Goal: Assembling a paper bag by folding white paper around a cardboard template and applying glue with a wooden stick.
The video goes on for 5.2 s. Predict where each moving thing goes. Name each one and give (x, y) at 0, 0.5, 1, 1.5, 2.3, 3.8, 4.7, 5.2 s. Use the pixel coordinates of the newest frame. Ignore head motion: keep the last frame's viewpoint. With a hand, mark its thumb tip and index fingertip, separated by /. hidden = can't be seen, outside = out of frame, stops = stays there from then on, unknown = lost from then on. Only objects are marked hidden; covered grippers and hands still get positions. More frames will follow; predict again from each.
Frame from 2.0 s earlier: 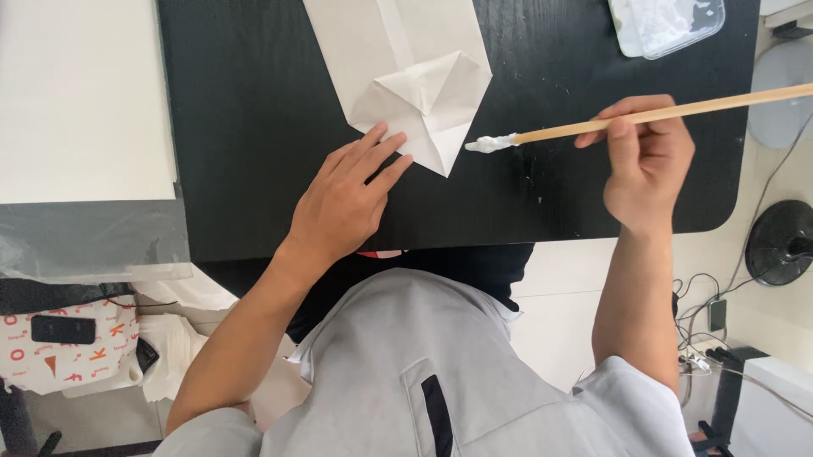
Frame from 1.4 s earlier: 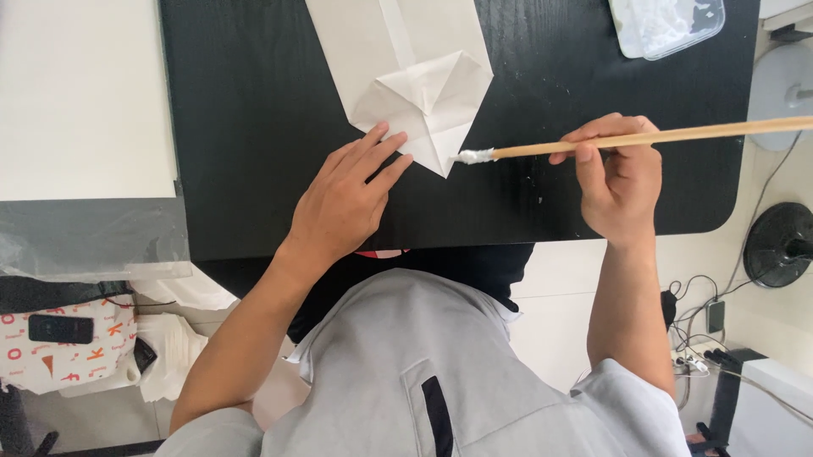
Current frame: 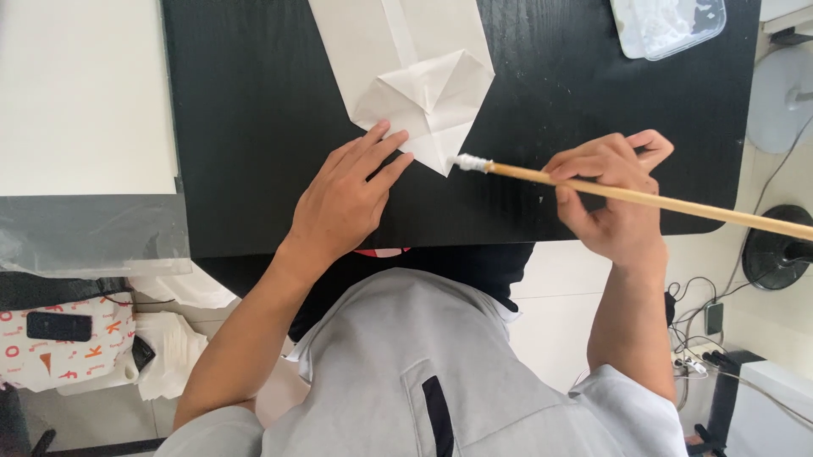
wooden glue stick: (642, 198) (641, 213) (612, 208) (587, 213) (590, 188) (646, 176) (636, 193) (629, 183)
right hand: (556, 177)/(555, 177) (552, 181)/(551, 186) (534, 181)/(532, 192) (508, 193)/(504, 189) (496, 168)/(498, 164) (573, 147)/(583, 153) (548, 168)/(559, 174) (542, 164)/(542, 167)

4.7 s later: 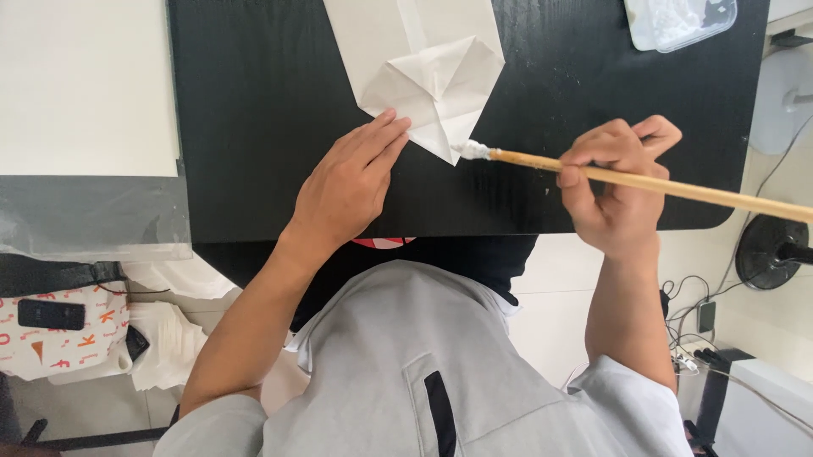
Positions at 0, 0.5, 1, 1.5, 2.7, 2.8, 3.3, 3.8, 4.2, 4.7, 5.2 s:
wooden glue stick: (648, 183) (642, 173) (644, 166) (659, 167) (655, 199) (652, 201) (650, 198) (682, 151) (718, 72) (693, 98) (693, 98)
white paper bag: (418, 55) (418, 54) (419, 54) (420, 55) (419, 53) (420, 54) (419, 52) (417, 52) (410, 107) (411, 134) (411, 123)
brown cardboard template: hidden hidden hidden hidden hidden hidden hidden hidden (371, 2) (394, 35) (401, 27)
left hand: (381, 155)/(408, 133) (390, 158)/(407, 135) (389, 157)/(407, 135) (381, 153)/(409, 132) (384, 155)/(408, 132) (387, 156)/(408, 133) (382, 154)/(409, 132) (386, 159)/(410, 139) (414, 238)/(420, 187) (411, 219)/(399, 195) (406, 191)/(425, 184)
right hand: (559, 156)/(569, 163) (553, 152)/(553, 155) (556, 148)/(556, 149) (580, 149)/(587, 157) (551, 154)/(555, 165) (542, 162)/(551, 168) (554, 158)/(549, 177) (646, 121)/(634, 133) (697, 57)/(710, 34) (747, 146)/(753, 110) (569, 245)/(532, 217)

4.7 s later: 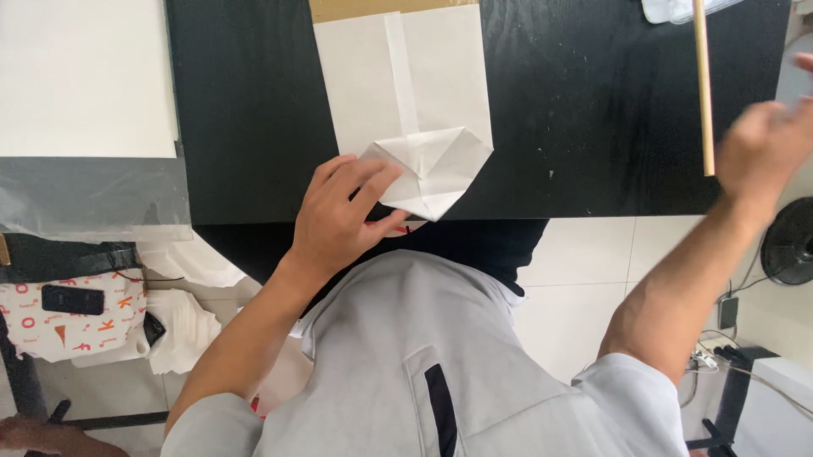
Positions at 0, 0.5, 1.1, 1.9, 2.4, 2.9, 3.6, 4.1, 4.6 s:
white paper bag: (406, 112) (406, 99) (400, 90) (398, 89) (407, 87) (413, 141) (423, 133) (412, 91) (401, 62)
brown cardboard template: (387, 6) outside outside outside outside (401, 33) (395, 16) outside outside
left hand: (409, 200)/(395, 174) (403, 170)/(421, 163) (407, 166)/(418, 141) (410, 143)/(395, 115) (418, 174)/(415, 156) (401, 230)/(404, 225) (398, 204)/(406, 214) (426, 194)/(401, 141) (379, 109)/(376, 115)
right hand: (771, 124)/(778, 84) (571, 226)/(534, 198) (422, 226)/(429, 176) (432, 141)/(432, 110) (426, 180)/(440, 162) (453, 218)/(453, 212) (508, 168)/(486, 194) (483, 160)/(500, 131) (462, 143)/(587, 56)

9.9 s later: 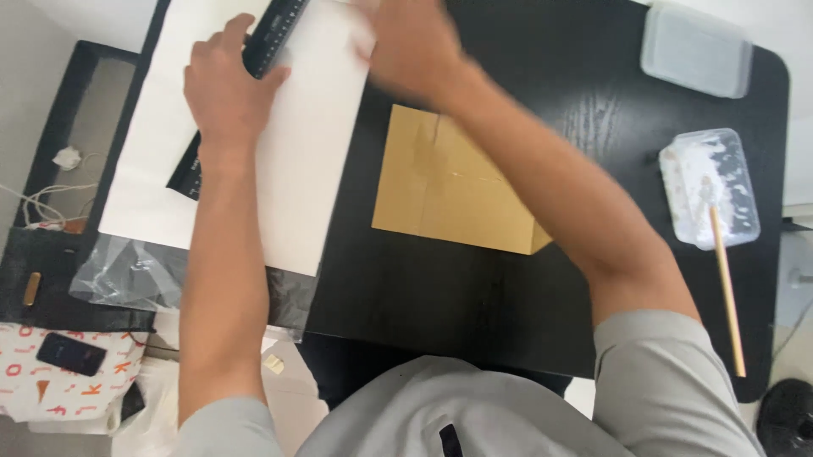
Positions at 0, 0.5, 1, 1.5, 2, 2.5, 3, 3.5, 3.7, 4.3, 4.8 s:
black ruler: (248, 70) (233, 102) (230, 102) (227, 105) (227, 99) (221, 105) (219, 112) (215, 140) stops
white paper sheet: (280, 146) (280, 146) (280, 146) (266, 151) (269, 160) (264, 155) (263, 160) (267, 163) (265, 160) (259, 169) (257, 175)
left hand: (284, 71)/(247, 20) (220, 86)/(196, 71) (198, 138)/(195, 132) (192, 138)/(194, 131) (190, 134)/(191, 135) (189, 131)/(188, 132) (201, 134)/(194, 128) (307, 237)/(305, 234) (297, 230)/(300, 226) (301, 262)/(309, 245) (308, 262)/(287, 254)

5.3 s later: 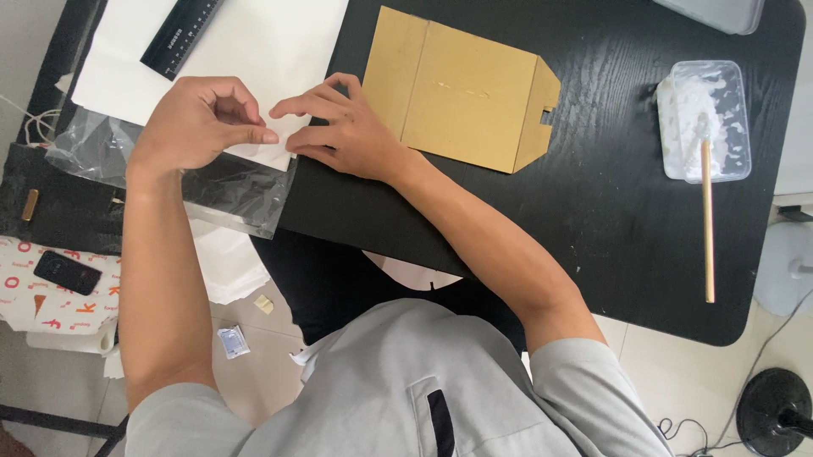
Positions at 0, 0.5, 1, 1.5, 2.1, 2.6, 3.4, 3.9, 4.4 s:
brown cardboard template: (460, 93) (460, 93) (460, 93) (460, 93) (549, 161) (610, 244) (584, 68) (527, 105) (527, 105)
white paper sheet: (232, 46) (234, 43) (236, 37) (275, 50) (440, 88) (479, 93) (494, 123) (466, 111) (464, 114)
left hand: (279, 137)/(254, 130) (267, 111)/(251, 85) (239, 137)/(199, 54) (241, 131)/(183, 47) (432, 133)/(419, 73) (473, 121)/(462, 75) (468, 109)/(480, 103) (445, 76)/(445, 69) (479, 114)/(480, 66)
right hand: (284, 142)/(293, 150) (293, 125)/(288, 102) (298, 117)/(306, 115) (368, 136)/(363, 140) (470, 275)/(506, 191) (686, 318)/(679, 305) (611, 80)/(610, 38) unknown

